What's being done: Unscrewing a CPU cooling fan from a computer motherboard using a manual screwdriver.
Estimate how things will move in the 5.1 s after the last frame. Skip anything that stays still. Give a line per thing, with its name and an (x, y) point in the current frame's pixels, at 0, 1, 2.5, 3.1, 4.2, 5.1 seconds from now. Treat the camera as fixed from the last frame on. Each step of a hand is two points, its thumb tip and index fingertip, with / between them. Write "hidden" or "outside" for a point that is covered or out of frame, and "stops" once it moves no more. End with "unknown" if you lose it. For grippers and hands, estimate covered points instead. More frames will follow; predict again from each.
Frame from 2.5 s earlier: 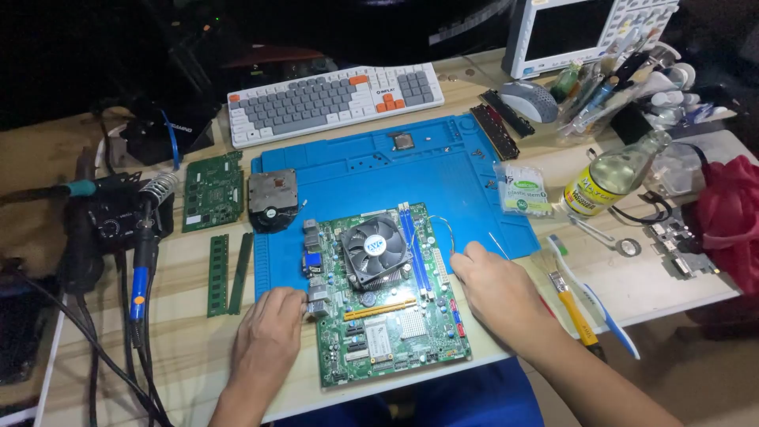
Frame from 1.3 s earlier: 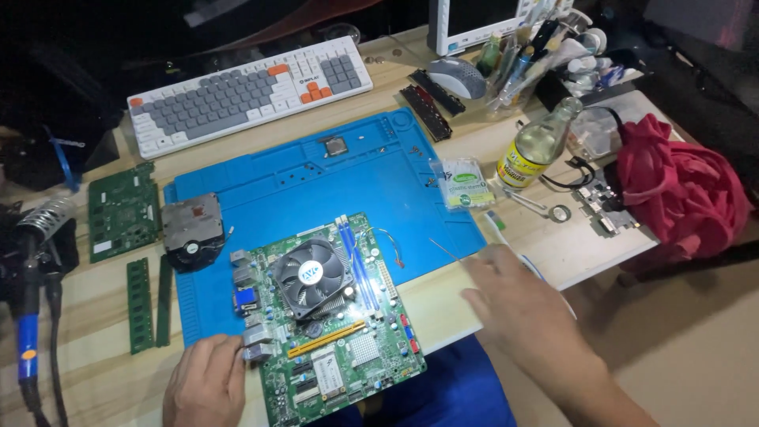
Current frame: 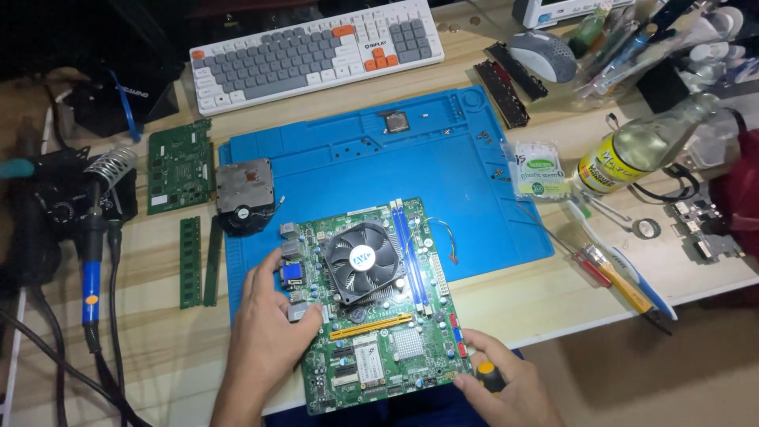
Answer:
green motherboard with CPU cooling fan: (375, 305) (378, 289) (366, 293) (383, 283) (407, 274) (415, 274)
black and yellow screwdriver: (490, 378) (497, 370) (531, 364) (507, 365) (538, 341) (502, 388)
left hand: (318, 301)/(273, 249) (370, 292)/(337, 190) (356, 308)/(333, 207) (314, 293)/(301, 235) (310, 245)/(289, 221) (323, 270)/(305, 246)
right hand: (459, 376)/(458, 334) (460, 363)/(462, 309) (495, 358)/(498, 306) (475, 357)/(479, 313) (508, 331)/(507, 321) (466, 384)/(468, 348)

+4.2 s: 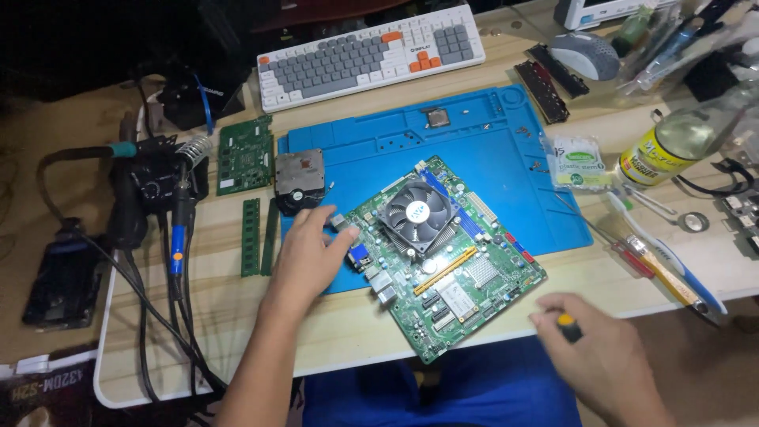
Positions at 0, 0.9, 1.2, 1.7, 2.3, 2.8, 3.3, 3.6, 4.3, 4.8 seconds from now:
green motherboard with CPU cooling fan: (441, 257) (446, 258) (435, 245) (419, 240) (413, 236) (422, 235) (424, 229) (419, 232) stops
black and yellow screwdriver: (570, 330) (532, 373) (546, 313) (525, 258) (516, 270) (530, 265) (537, 259) (486, 248) (461, 243) (467, 242)
left hand: (353, 226)/(334, 206) (364, 249)/(347, 231) (362, 276)/(340, 263) (367, 296)/(335, 294) (403, 291)/(373, 195) (402, 269)/(389, 186) (406, 263)/(388, 181) (405, 272)/(368, 175) (407, 268)/(369, 186) (405, 268)/(369, 187)
right hand: (539, 318)/(539, 311) (496, 366)/(499, 334) (512, 315)/(524, 272) (509, 266)/(504, 225) (502, 266)/(505, 227) (512, 266)/(506, 229) (511, 260)/(509, 234) (453, 252)/(452, 244) (433, 242)/(448, 245) (433, 237)/(442, 249)

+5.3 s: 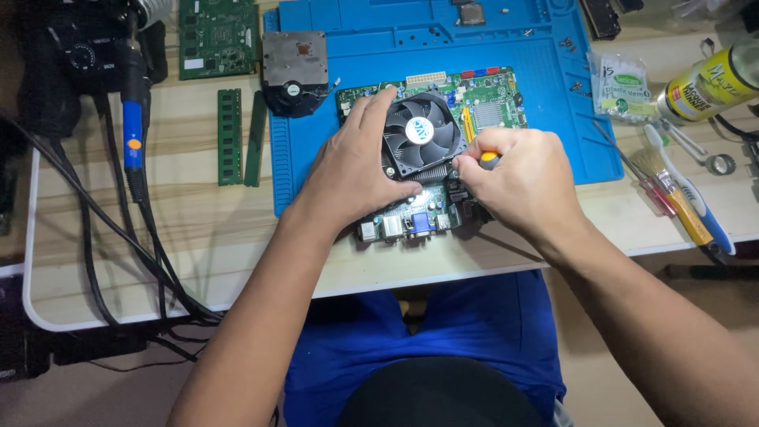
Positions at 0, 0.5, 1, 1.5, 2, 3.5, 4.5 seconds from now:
black and yellow screwdriver: (493, 165) (532, 153) (645, 138) (611, 107) (599, 99) (518, 126) (509, 122)
left hand: (422, 190)/(393, 88) (418, 193)/(392, 85) (460, 157)/(478, 131) (471, 151)/(468, 156) (471, 149)/(470, 152) (429, 192)/(410, 97) (427, 189)/(405, 96)
right hand: (464, 158)/(469, 171) (479, 137)/(487, 150) outside/(626, 87) outside/(578, 72) outside/(573, 44) (514, 90)/(589, 74) (490, 103)/(590, 46)

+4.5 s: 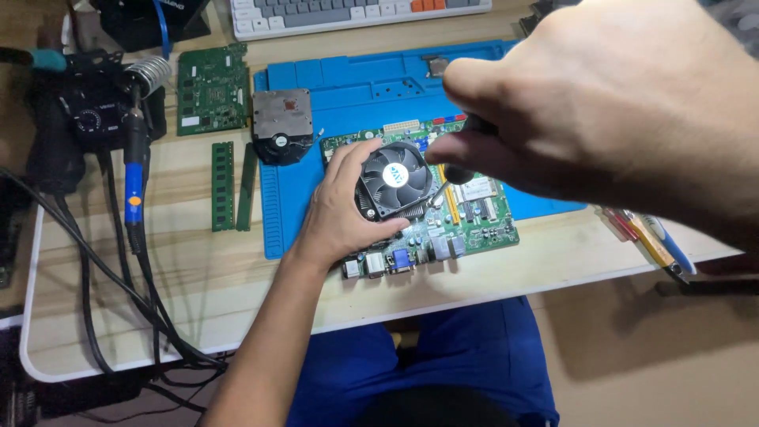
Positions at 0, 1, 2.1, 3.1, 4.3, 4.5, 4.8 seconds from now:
black and yellow screwdriver: (463, 166) (488, 143) (480, 151) (470, 142) (489, 160) (507, 172) (510, 162)
left hand: (406, 222)/(380, 141) (407, 220)/(382, 140) (405, 219)/(379, 139) (442, 185)/(422, 204) (444, 194)/(433, 202) (439, 196)/(432, 203) (447, 192)/(444, 195)
right hand: (445, 151)/(521, 104) (469, 157)/(510, 83) (510, 180)/(496, 122) (413, 146)/(435, 75) (491, 155)/(454, 115) (458, 150)/(488, 125) (509, 150)/(474, 126)

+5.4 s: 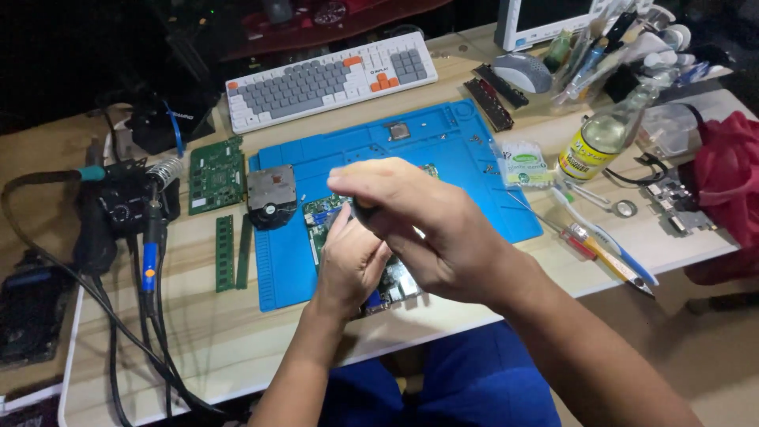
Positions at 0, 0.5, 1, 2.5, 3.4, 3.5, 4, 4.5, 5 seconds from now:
black and yellow screwdriver: (368, 213) (374, 204) (392, 199) (382, 208) (399, 194) (448, 162) (521, 367) (499, 363) (526, 368)
left hand: (391, 239)/(387, 242) (389, 240)/(386, 248) (389, 239)/(382, 252) (394, 237)/(392, 238) (388, 239)/(395, 233) (386, 240)/(398, 235) (385, 284)/(362, 191) (381, 270)/(356, 216) (367, 284)/(359, 205)
right hand: (384, 215)/(335, 189) (370, 206)/(339, 181) (382, 213)/(359, 175) (389, 203)/(345, 171) (399, 198)/(373, 145) (461, 165)/(467, 84) (519, 359)/(494, 335) (496, 354)/(470, 333) (516, 353)/(505, 350)

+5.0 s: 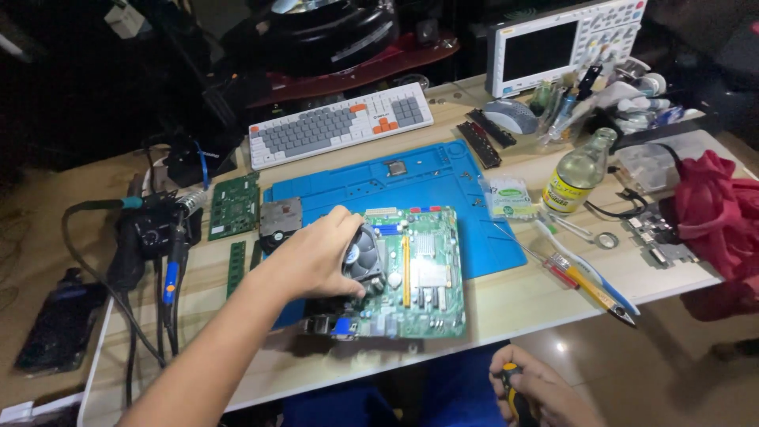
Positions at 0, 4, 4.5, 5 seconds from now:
green motherboard with CPU cooling fan: (387, 273) (356, 275) stops
black and yellow screwdriver: (517, 391) hidden (520, 378) (458, 247)
left hand: (363, 302)/(359, 230) (369, 296)/(396, 232) (366, 298)/(391, 236) (373, 291)/(388, 219)

